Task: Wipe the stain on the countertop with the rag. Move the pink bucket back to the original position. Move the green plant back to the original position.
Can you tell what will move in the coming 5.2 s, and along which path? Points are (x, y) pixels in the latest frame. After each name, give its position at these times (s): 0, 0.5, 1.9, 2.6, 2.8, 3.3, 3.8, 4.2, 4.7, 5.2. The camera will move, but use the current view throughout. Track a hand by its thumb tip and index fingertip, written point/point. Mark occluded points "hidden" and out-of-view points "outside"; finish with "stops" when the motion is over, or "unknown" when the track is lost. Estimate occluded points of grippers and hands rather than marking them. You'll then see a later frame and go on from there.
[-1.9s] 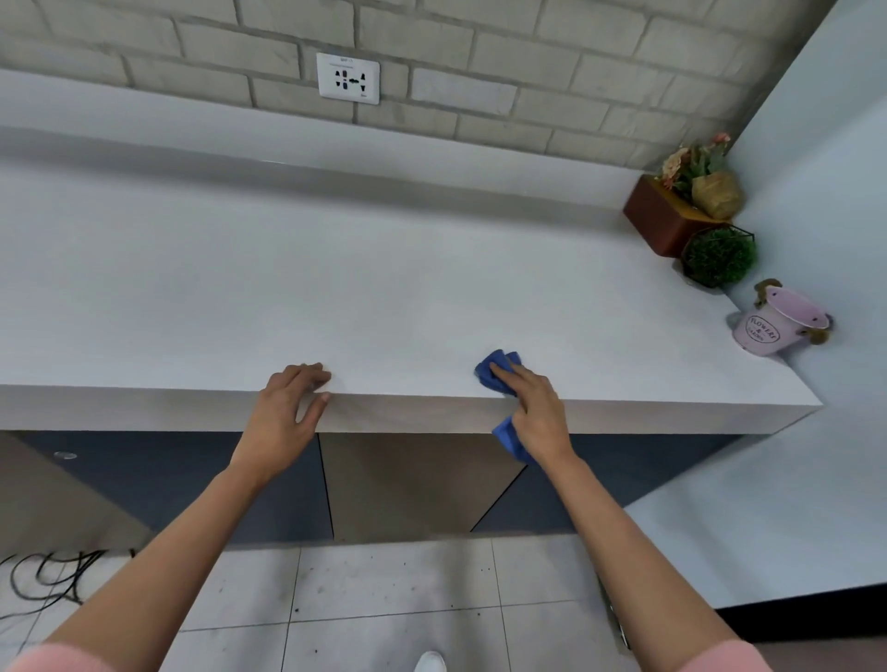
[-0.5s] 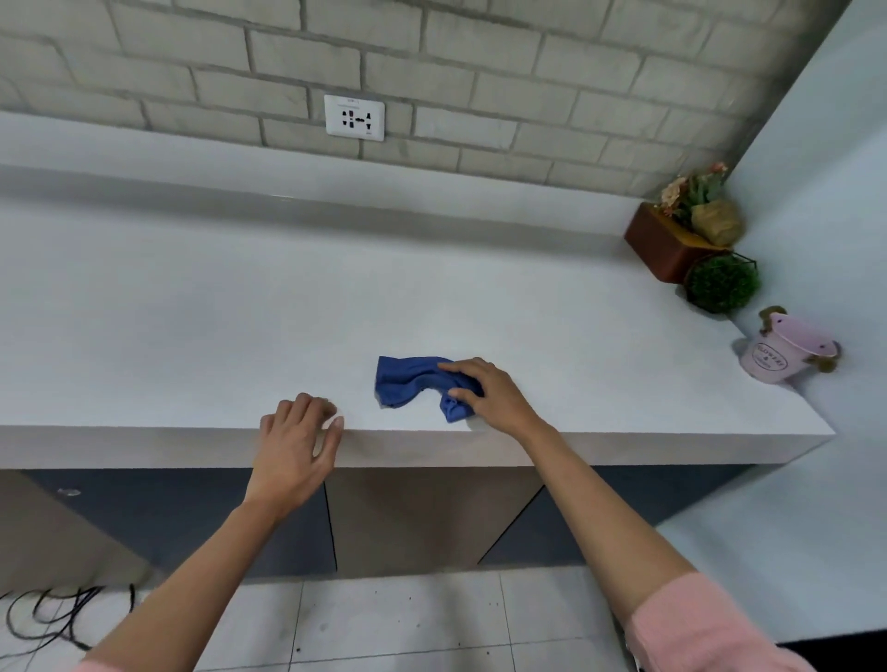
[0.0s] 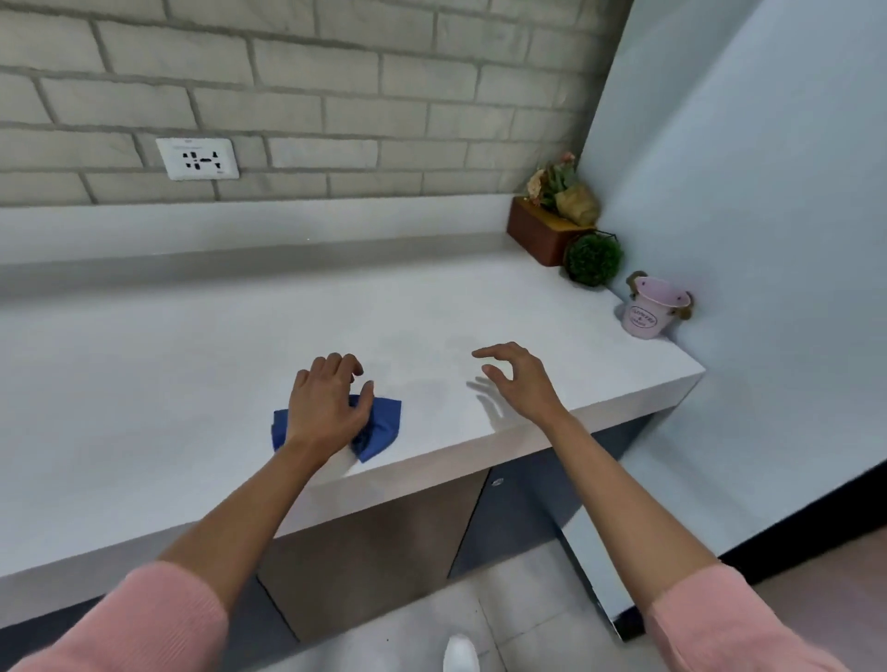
pink bucket with rope handles: (654, 306) (654, 306) (408, 244) (173, 250) (165, 239) stops
left hand: (365, 384)/(355, 378) (570, 321)/(564, 307) (404, 249)/(377, 222) (163, 253)/(130, 230) (159, 243)/(124, 220) (155, 247)/(117, 226) (275, 245)/(261, 227) (473, 276)/(461, 254) (579, 261)/(561, 253) (573, 246)/(562, 240)
right hand: (487, 367)/(474, 357) (644, 310)/(667, 296) (416, 253)/(430, 230) (176, 264)/(193, 229) (166, 253)/(189, 220) (169, 257)/(198, 218) (320, 246)/(334, 217) (509, 270)/(527, 254) (582, 274)/(628, 250) (578, 264)/(612, 241)

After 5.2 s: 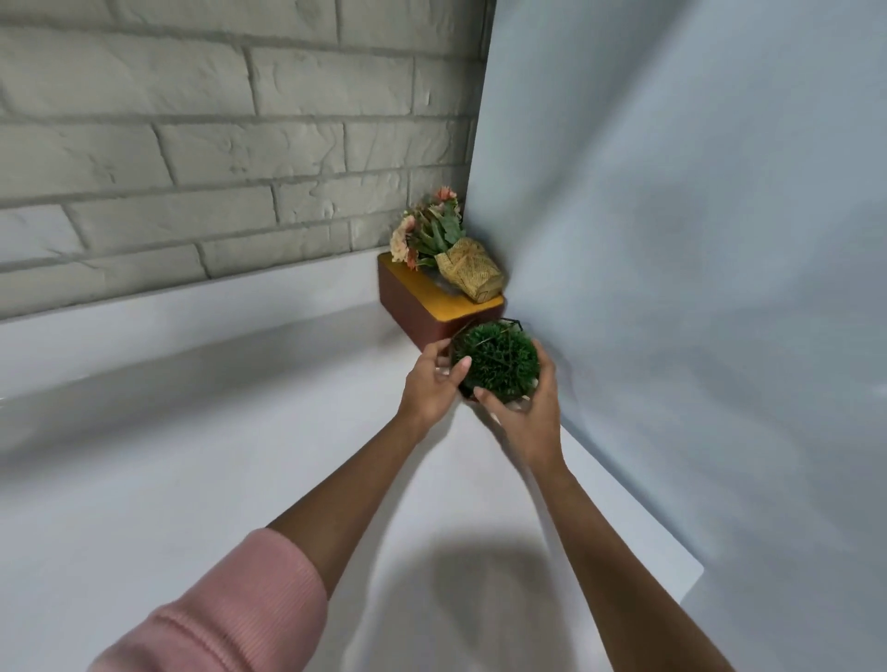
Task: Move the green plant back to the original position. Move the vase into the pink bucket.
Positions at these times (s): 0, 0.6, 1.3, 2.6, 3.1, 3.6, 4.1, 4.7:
green plant in wire frame: (496, 362) (198, 356) outside outside stops
burlap vase of flowers: (450, 252) (450, 252) (450, 252) (450, 252) (450, 252) (445, 247) (431, 240) (142, 252)
left hand: (467, 358)/(451, 340) (189, 407)/(143, 357) outside outside (288, 344)/(264, 319) (466, 282)/(453, 279) (435, 252)/(428, 255) (160, 304)/(138, 272)
right hand: (478, 391)/(529, 342) (193, 346)/(219, 291) outside outside (399, 291)/(400, 282) (478, 246)/(483, 234) (455, 248)/(459, 236) (134, 276)/(170, 237)

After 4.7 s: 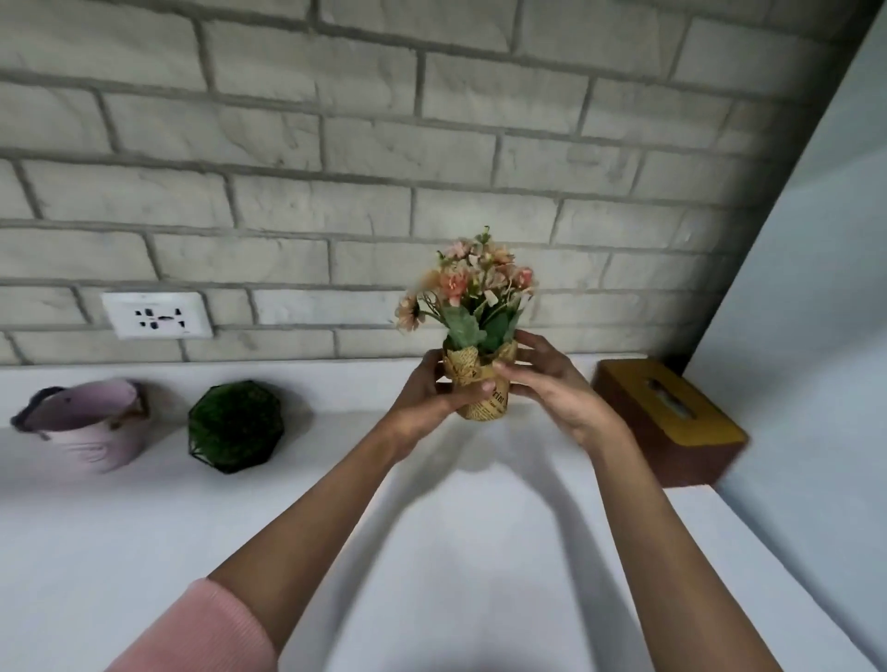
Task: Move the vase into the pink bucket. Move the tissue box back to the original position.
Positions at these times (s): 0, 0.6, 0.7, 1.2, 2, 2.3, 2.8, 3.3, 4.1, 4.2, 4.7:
pink bucket with rope handles: (90, 424) (90, 424) (90, 424) (86, 440) (94, 442) stops
burlap vase of flowers: (475, 341) (116, 346) (98, 343) (66, 380) stops
brown tissue box with yellow lid: (671, 421) (671, 421) (671, 421) (671, 421) (671, 421) (671, 421) (671, 421) (655, 419) (639, 416) (626, 408) (464, 400)
left hand: (494, 386)/(469, 354) (132, 408)/(84, 367) (94, 419)/(39, 378) (79, 453)/(39, 418) (71, 449)/(28, 423) (97, 470)/(65, 468) (414, 402)/(396, 400) (610, 389)/(587, 392) (621, 369)/(596, 371) (603, 367)/(577, 369) (452, 396)/(399, 394)
right hand: (493, 364)/(498, 334) (81, 379)/(129, 343) (71, 379)/(121, 340) (40, 413)/(101, 380) (58, 406)/(113, 372) (126, 424)/(189, 369) (483, 397)/(498, 383) (701, 425)/(750, 448) (704, 436)/(712, 448) (696, 423)/(702, 429) (523, 387)/(529, 384)

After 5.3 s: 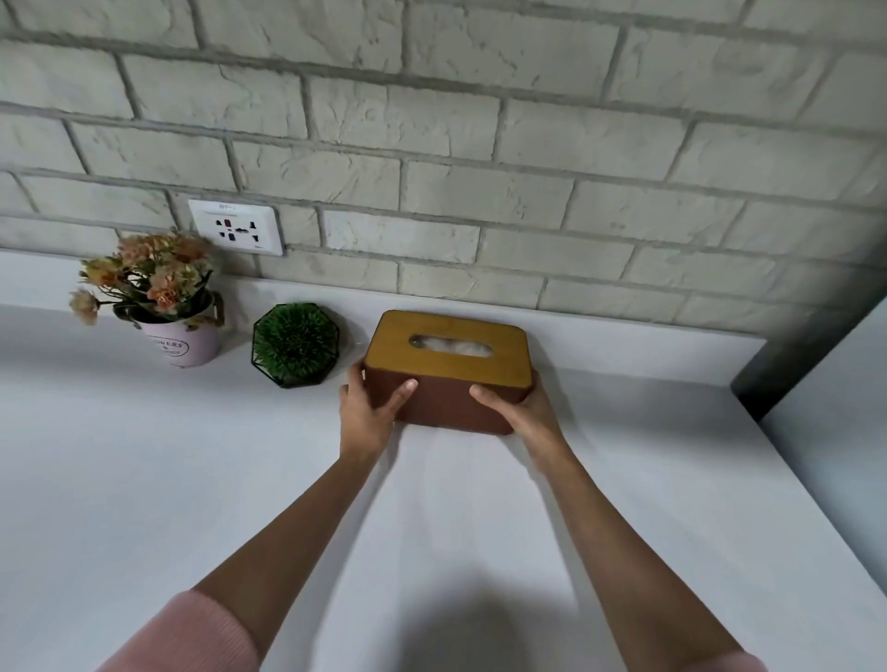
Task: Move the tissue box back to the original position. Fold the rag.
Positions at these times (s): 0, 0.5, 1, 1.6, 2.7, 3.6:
left hand: (414, 381)/(376, 359) (407, 380)/(376, 354) (402, 382)/(372, 360) (288, 580)/(289, 551) outside outside
right hand: (468, 393)/(499, 358) (468, 397)/(516, 358) (471, 395)/(514, 360) (382, 563)/(403, 534) outside outside

